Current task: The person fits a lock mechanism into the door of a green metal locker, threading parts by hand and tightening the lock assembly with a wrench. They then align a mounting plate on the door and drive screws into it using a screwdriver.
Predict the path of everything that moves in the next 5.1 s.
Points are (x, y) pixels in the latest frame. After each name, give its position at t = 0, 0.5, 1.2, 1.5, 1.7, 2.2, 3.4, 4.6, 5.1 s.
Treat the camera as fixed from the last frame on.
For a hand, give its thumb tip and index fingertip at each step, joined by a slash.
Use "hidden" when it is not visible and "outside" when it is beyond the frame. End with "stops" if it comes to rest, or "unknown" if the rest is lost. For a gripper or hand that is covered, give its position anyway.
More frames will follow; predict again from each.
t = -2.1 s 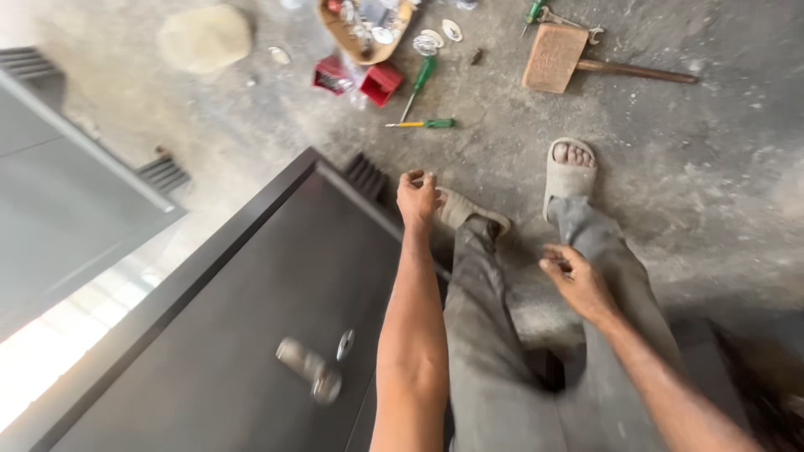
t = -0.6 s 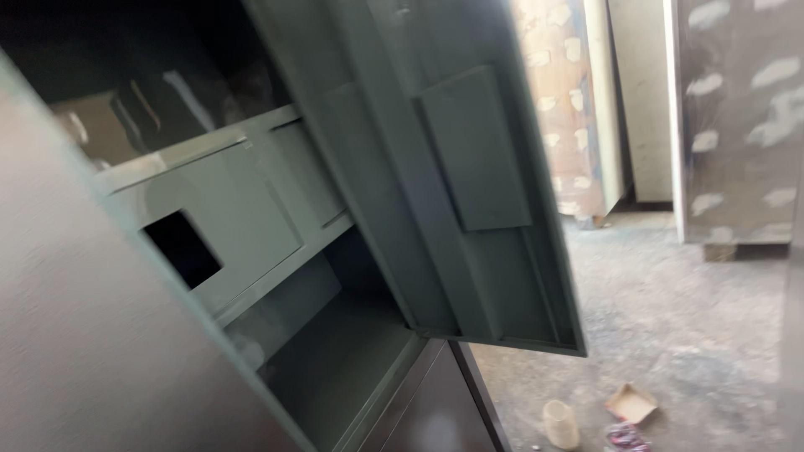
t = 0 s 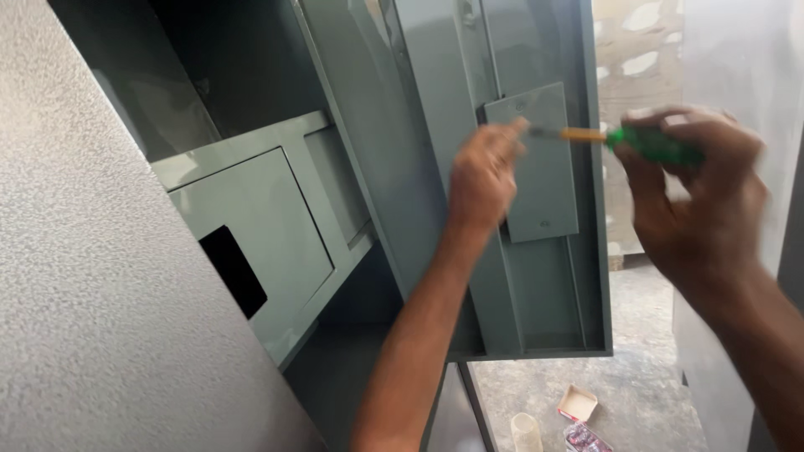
green-handled screwdriver with yellow shaft: (613, 137) (613, 121) (602, 138) (579, 129) (574, 125) (594, 108) (581, 118) hidden hidden
left hand: (517, 149)/(524, 117) (523, 122)/(520, 91) (528, 117)/(523, 91) (510, 121)/(521, 94) (501, 123)/(521, 93) (498, 116)/(519, 89) (548, 125)/(567, 108) (539, 122)/(547, 107) (518, 120)/(527, 112)
right hand: (617, 149)/(672, 123) (586, 128)/(623, 123) (567, 154)/(598, 147) (542, 154)/(560, 143) (537, 155)/(542, 148) (559, 139)/(564, 131) (598, 154)/(588, 128) (588, 150)/(566, 113) (550, 143)/(543, 129)

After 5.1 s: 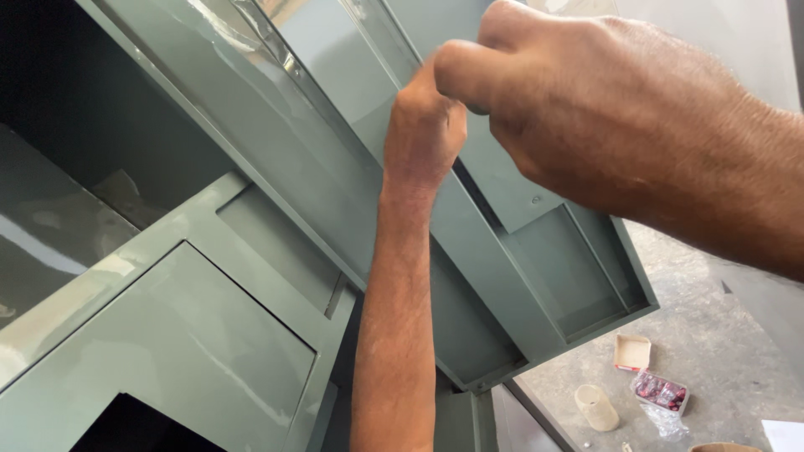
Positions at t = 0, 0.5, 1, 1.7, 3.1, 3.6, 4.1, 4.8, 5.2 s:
green-handled screwdriver with yellow shaft: hidden (575, 40) (573, 49) (660, 247) outside outside outside (659, 259) (646, 263)
left hand: (455, 88)/(461, 74) (455, 103)/(458, 73) (463, 96)/(453, 77) (453, 76)/(444, 80) unknown
right hand: (499, 100)/(483, 85) (574, 47)/outside (608, 54)/(657, 26) (636, 262)/(638, 249) outside outside unknown

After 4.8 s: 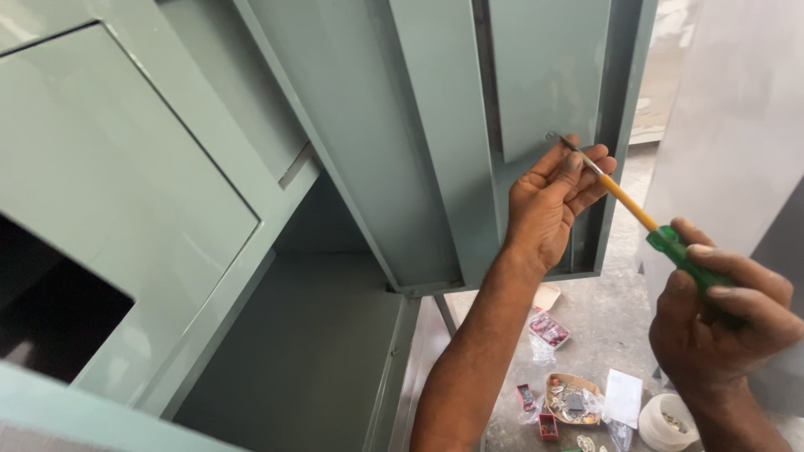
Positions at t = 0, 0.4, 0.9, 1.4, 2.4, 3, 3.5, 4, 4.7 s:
green-handled screwdriver with yellow shaft: (658, 235) (643, 234) (613, 230) (588, 203) (585, 230) (589, 230) (587, 234) (592, 230) (721, 268)
left hand: (572, 158)/(583, 143) (572, 158)/(579, 140) (559, 154)/(571, 137) (539, 165)/(540, 139) (599, 206)/(587, 196) (594, 210)/(595, 197) (592, 203)/(588, 193) (597, 199)/(587, 194) (534, 144)/(556, 130)
right hand: (671, 273)/(724, 288) (652, 274)/(703, 285) (608, 271)/(645, 272) (562, 240)/(584, 244) (559, 287)/(588, 265) (580, 273)/(598, 268) (566, 267)/(644, 277) (575, 263)/(634, 264) (692, 296)/(728, 304)

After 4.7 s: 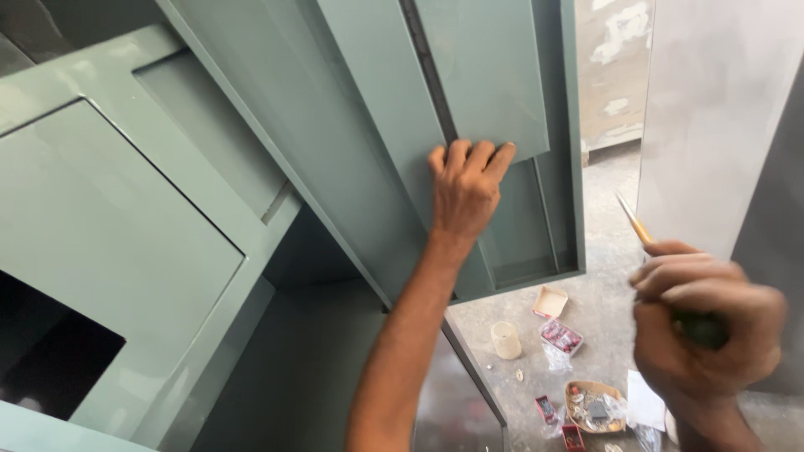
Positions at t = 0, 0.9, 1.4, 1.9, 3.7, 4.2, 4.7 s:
green-handled screwdriver with yellow shaft: (660, 255) (621, 303) (524, 235) (518, 236) (568, 294) (511, 352) (368, 345)
green metal lock cover plate: (486, 69) (484, 71) (482, 55) (477, 55) hidden (386, 358) (269, 378)
left hand: (492, 160)/(509, 145) (506, 145)/(498, 149) (510, 142)/(490, 151) (502, 140)/(491, 144) (540, 117)/(527, 141) (286, 439)/(290, 407) (309, 388)/(294, 384)
right hand: (640, 284)/(669, 287) (584, 228)/(584, 226) (520, 159)/(517, 157) (513, 165)/(507, 165) (580, 240)/(586, 261) (466, 375)/(448, 366) (383, 363)/(360, 339)

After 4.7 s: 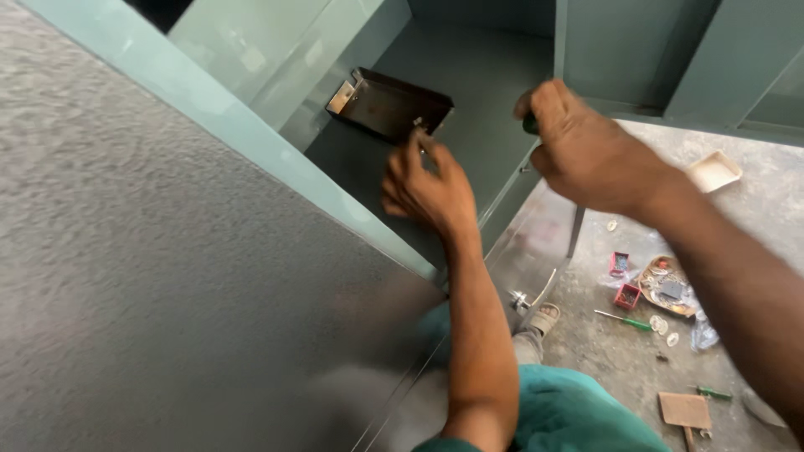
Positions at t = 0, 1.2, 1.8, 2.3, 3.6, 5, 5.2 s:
green-handled screwdriver with yellow shaft: (531, 123) (487, 76) stops
left hand: (433, 144)/(416, 132) (615, 235)/(605, 212) outside outside/(786, 371) (750, 366)/(760, 373) (774, 368)/(771, 362) (776, 370)/(774, 372)
right hand: (537, 153)/(525, 111) (692, 291)/(724, 265) (768, 392)/(722, 368) (746, 415)/(751, 416) (781, 406)/(778, 402) (792, 421)/(788, 419) (795, 435)/(796, 433)

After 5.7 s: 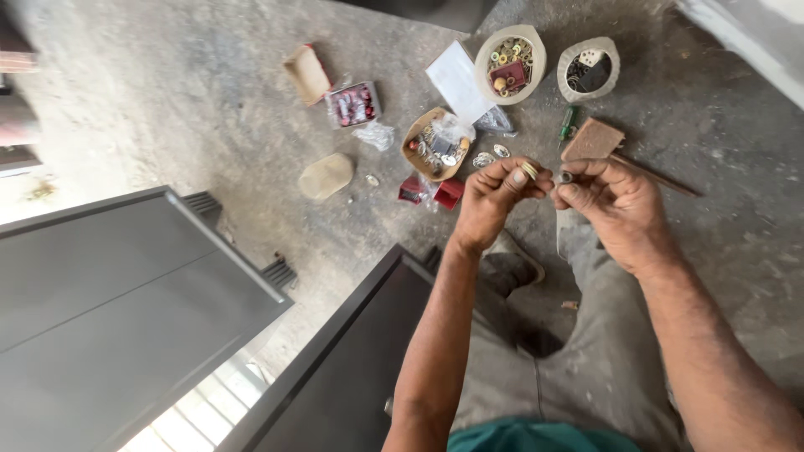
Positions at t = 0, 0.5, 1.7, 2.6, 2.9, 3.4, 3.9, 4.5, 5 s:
small dark metal bushing: (565, 177) (544, 381) hidden hidden hidden hidden hidden hidden hidden
left hand: (522, 171)/(537, 166) (513, 307)/(512, 279) unknown
right hand: (568, 190)/(565, 168) (507, 367)/(523, 349) unknown

